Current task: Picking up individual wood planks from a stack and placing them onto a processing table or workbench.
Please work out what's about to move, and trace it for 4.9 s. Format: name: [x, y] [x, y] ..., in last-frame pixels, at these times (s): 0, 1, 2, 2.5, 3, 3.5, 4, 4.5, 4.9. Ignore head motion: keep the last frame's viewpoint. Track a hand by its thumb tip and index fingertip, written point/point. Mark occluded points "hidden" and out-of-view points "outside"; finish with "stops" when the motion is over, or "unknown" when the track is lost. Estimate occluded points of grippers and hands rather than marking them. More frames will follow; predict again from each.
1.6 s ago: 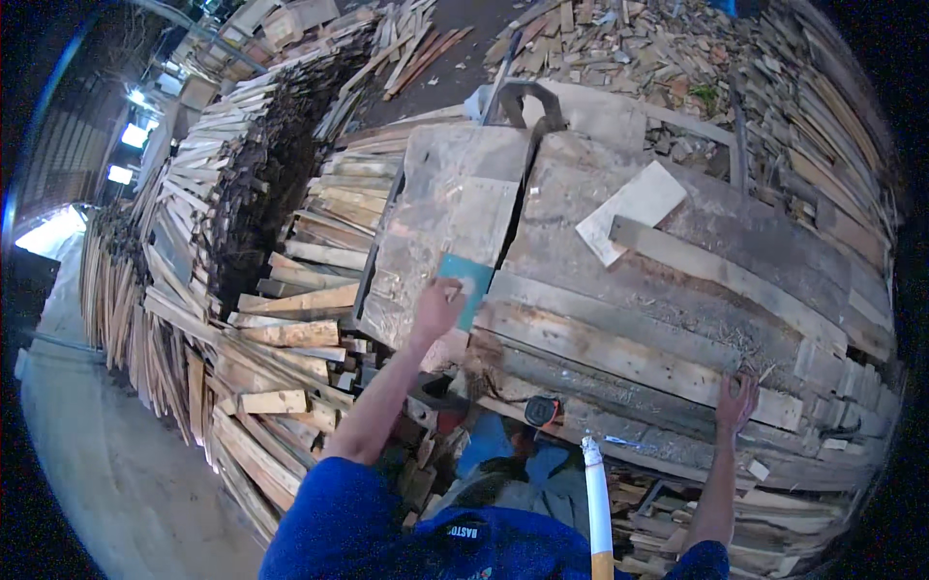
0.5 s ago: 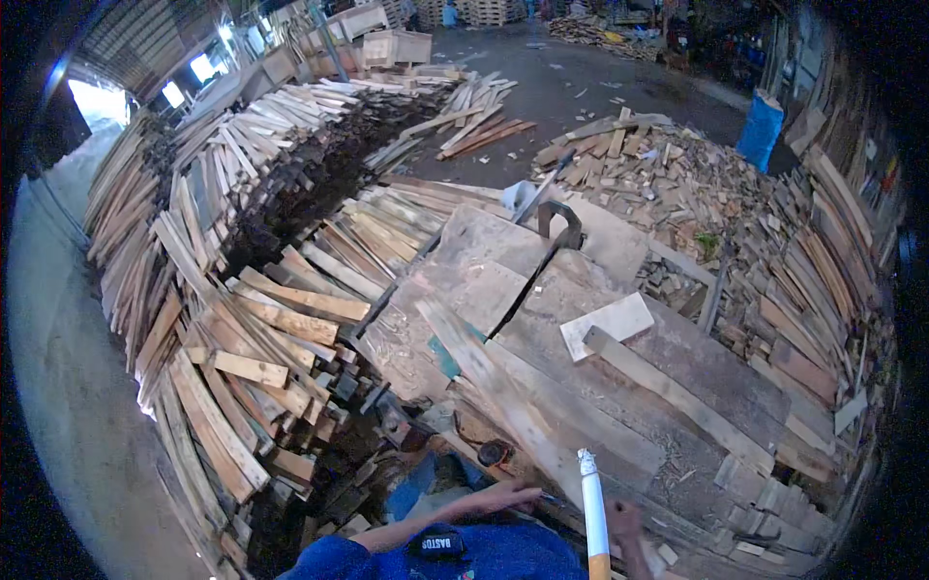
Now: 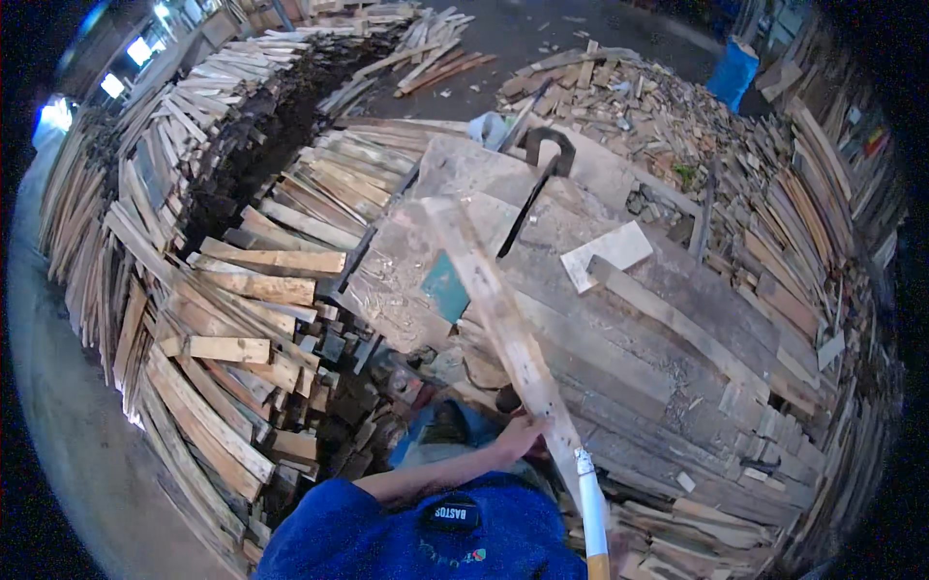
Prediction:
pale plank with nail holes and cross marks: [213, 422] [213, 422] [238, 419] [284, 436] [415, 413] [601, 386] [618, 367] [607, 368] [604, 370]
left hand: [551, 420]/[556, 429] [316, 431]/[313, 430] [343, 457]/[345, 453] [425, 487]/[434, 481] [419, 409]/[396, 389] [573, 366]/[548, 349] [612, 356]/[586, 341] [601, 355]/[580, 339] [606, 375]/[590, 362]
right hand: [587, 498]/[585, 501] [401, 341]/[409, 320] [395, 364]/[407, 344] [356, 441]/[380, 431] [539, 442]/[556, 434] [635, 416]/[658, 389] [649, 410]/[673, 379] [639, 411]/[664, 382] [650, 419]/[670, 396]

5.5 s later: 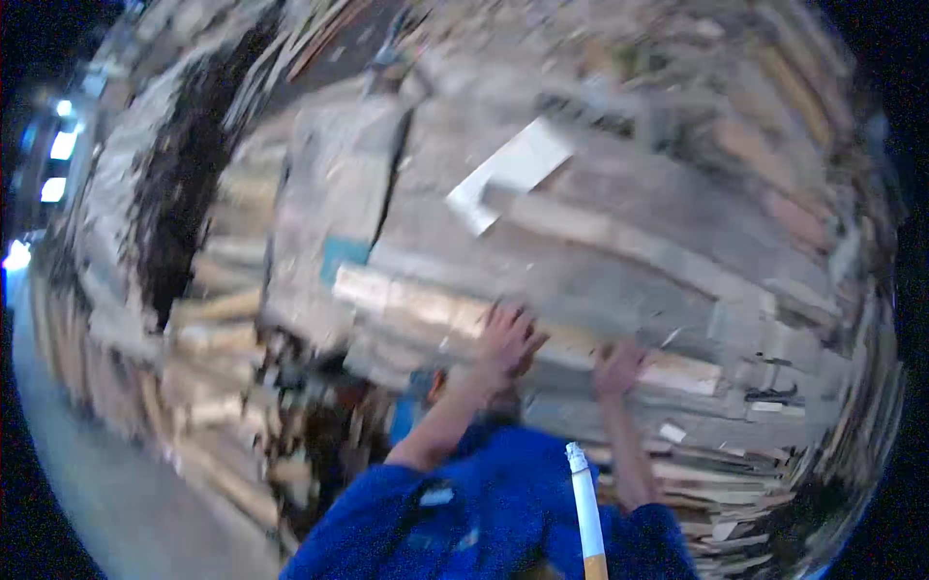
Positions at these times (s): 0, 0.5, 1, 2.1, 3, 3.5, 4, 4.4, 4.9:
pale plank with nail holes and cross marks: [525, 332] [550, 328] [553, 328] [538, 323] [556, 327] [550, 329] [522, 323] [531, 335] [546, 335]
small pale wood offcut: hidden hidden hidden [346, 280] [346, 280] [346, 280] [348, 292] [351, 305] [447, 263]
sliding wooden saw tabletop: [581, 283] [598, 263] [604, 267] [583, 267] [605, 269] [593, 269] [544, 275] [559, 282] [581, 272]
left hand: [547, 336]/[535, 315] [544, 326]/[533, 307] [547, 324]/[534, 305] [548, 325]/[531, 305] [549, 322]/[535, 299] [554, 328]/[545, 303] [356, 290]/[340, 282] [357, 316]/[354, 281] [363, 267]/[369, 244]
right hand: [600, 349]/[620, 342] [597, 338]/[621, 333] [600, 335]/[621, 334] [601, 329]/[621, 327] [604, 330]/[626, 329] [612, 324]/[634, 324] [623, 332]/[641, 332] [623, 339]/[638, 338] [611, 333]/[629, 334]

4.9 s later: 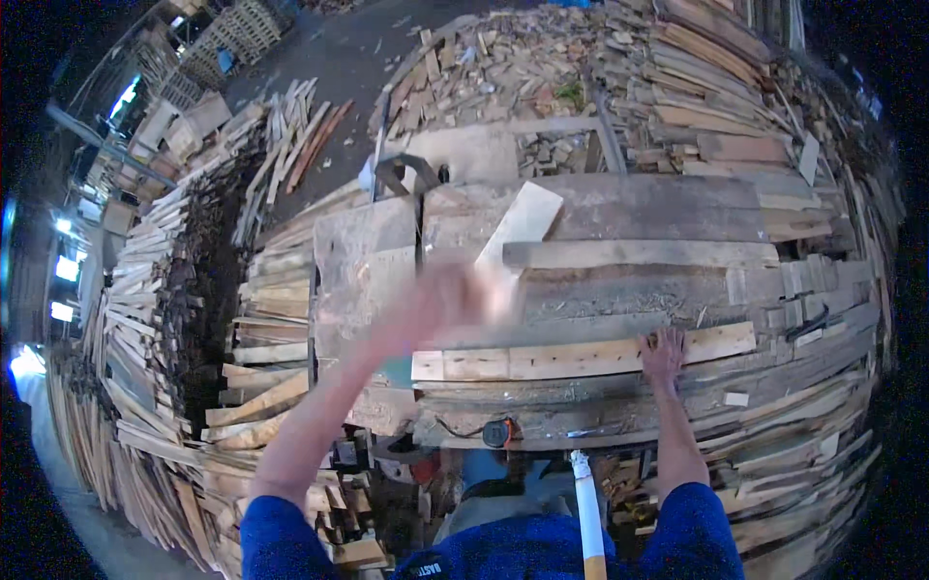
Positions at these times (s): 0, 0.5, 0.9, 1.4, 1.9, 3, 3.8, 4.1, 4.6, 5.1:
pale plank with nail holes and cross marks: [586, 358] [577, 358] [561, 384] [497, 366] [558, 366] hidden hidden hidden hidden hidden
smooth orange-tan plank: [272, 569] [272, 569] [272, 569] [272, 569] [272, 569] [272, 569] [272, 569] [271, 576] [300, 572] [333, 556]
right hand: [642, 336]/[657, 332] [640, 338]/[654, 331] [635, 380]/[644, 378] [678, 460]/[688, 444] [682, 492]/[688, 484] [372, 419]/[375, 408] [370, 430]/[396, 419] [374, 425]/[403, 416] [370, 426]/[395, 409] [387, 532]/[407, 512]

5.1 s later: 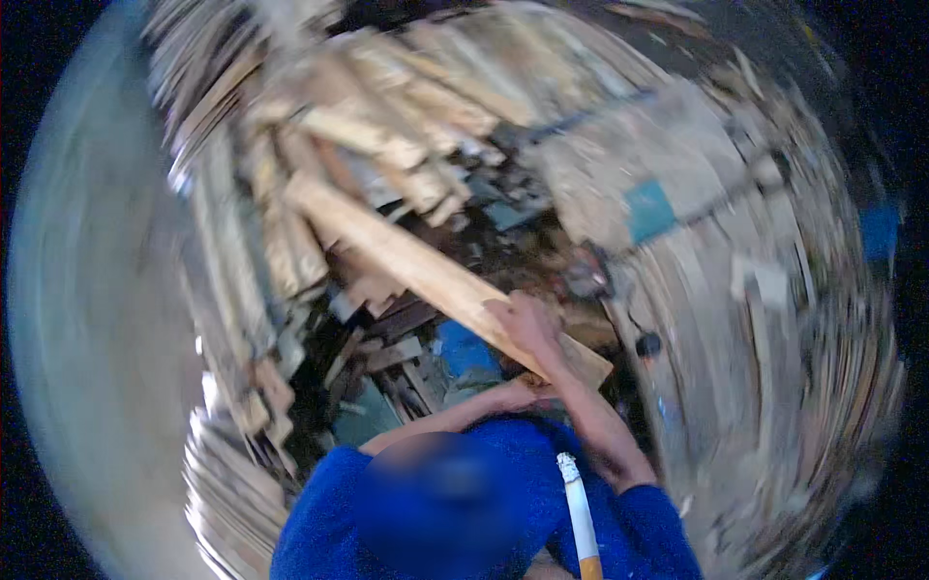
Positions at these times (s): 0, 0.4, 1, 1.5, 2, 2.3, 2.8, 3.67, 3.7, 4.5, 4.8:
smooth orange-tan plank: [438, 278] [626, 346] [720, 371] [727, 384] [727, 387] [724, 388] [724, 387] [729, 385] [728, 385] [714, 370] [710, 371]
sliding wooden saw tabletop: [733, 362] [733, 362] [733, 362] [742, 360] [739, 360] [737, 360] [736, 360] [738, 359] [738, 359] [739, 343] [739, 343]
left hand: [560, 398]/[564, 393] [577, 313]/[574, 275] [700, 341]/[691, 316] [708, 358]/[700, 333] [707, 364]/[700, 340] [703, 365]/[695, 340] [703, 367]/[696, 341] [694, 366]/[704, 342] [694, 365]/[705, 342] [704, 372]/[716, 349] [705, 371]/[716, 348]
right hand: [490, 308]/[515, 309] [651, 365]/[651, 372] [724, 398]/[731, 403] [725, 412]/[729, 422] [723, 417]/[728, 428] [722, 415]/[727, 427] [719, 415]/[725, 425] [716, 419]/[725, 427] [716, 419]/[725, 427] [717, 424]/[724, 436] [719, 425]/[724, 435]

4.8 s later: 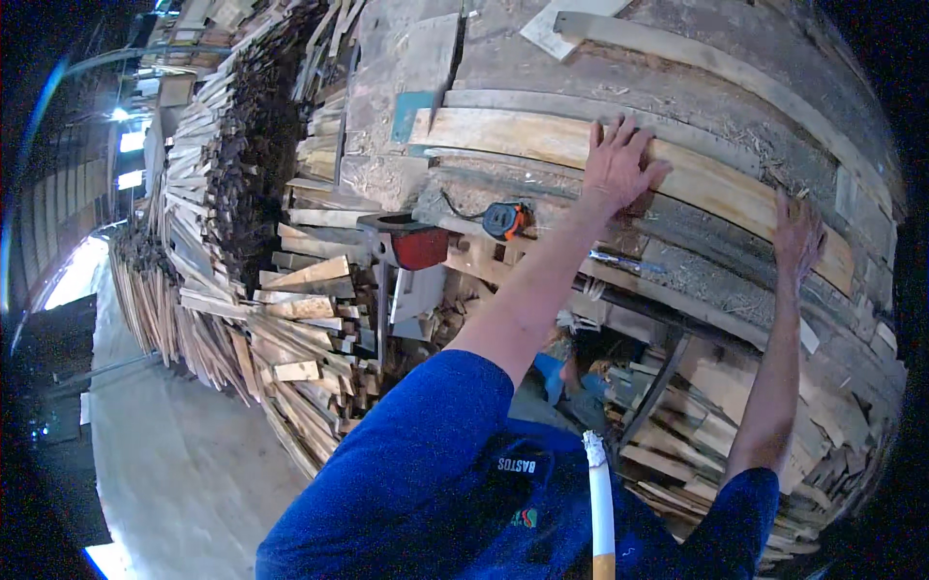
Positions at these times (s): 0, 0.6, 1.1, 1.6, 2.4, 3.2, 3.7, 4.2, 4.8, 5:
smooth orange-tan plank: [650, 162] [659, 164] [649, 167] [642, 185] [666, 202] [614, 223] hidden hidden hidden hidden
small tan wood offcut: [421, 126] [421, 126] [421, 126] [421, 126] outside hidden hidden hidden hidden hidden
sliding wooden saw tabletop: [660, 90] [685, 100] [678, 85] [658, 98] [655, 90] stops
left hand: [667, 168]/[647, 130] [671, 166]/[649, 129] [670, 162]/[646, 129] [420, 145]/[402, 155] [441, 28]/[456, 22] [434, 245]/[421, 240] [436, 197]/[414, 202] [330, 343]/[326, 344] [317, 432]/[302, 439] [317, 433]/[302, 435]
right hand: [780, 197]/[803, 199] [784, 197]/[807, 200] [785, 196]/[800, 197] [786, 202]/[799, 196] [788, 216]/[808, 213] [701, 277]/[710, 279] unknown

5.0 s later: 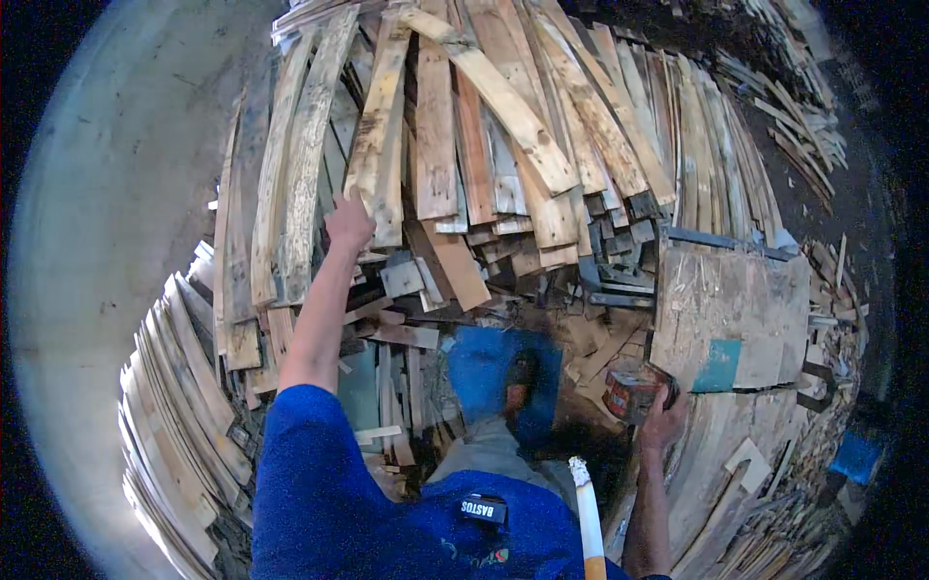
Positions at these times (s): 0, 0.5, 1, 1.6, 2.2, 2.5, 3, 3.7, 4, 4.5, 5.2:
yellowish plank with dark stains and nail holes: [374, 113] [395, 138] [446, 226] [557, 370] [660, 571] [680, 557] [687, 550] [688, 547] [687, 542] [710, 529] [686, 534]
sliding wooden saw tabletop: [714, 493] [714, 493] [714, 493] [714, 493] [714, 493] [714, 493] [714, 493] [714, 493] [714, 493] [708, 506] [701, 508]
left hand: [367, 220]/[349, 191] [412, 244]/[386, 208] [424, 345]/[449, 311] [577, 505]/[579, 503] [650, 480]/[659, 454] [688, 484]/[700, 464] [694, 484]/[705, 466] [684, 486]/[696, 463] [681, 479]/[690, 459] [668, 500]/[687, 480] [671, 502]/[690, 481]
right hand: [666, 388]/[681, 389] [667, 387]/[678, 388] [666, 388]/[675, 390] [541, 374]/[559, 377] [640, 550]/[639, 539] [664, 541]/[659, 542] [667, 535]/[658, 537] [660, 531]/[655, 534] [655, 526]/[653, 531] [641, 543]/[647, 550] [643, 541]/[643, 550]

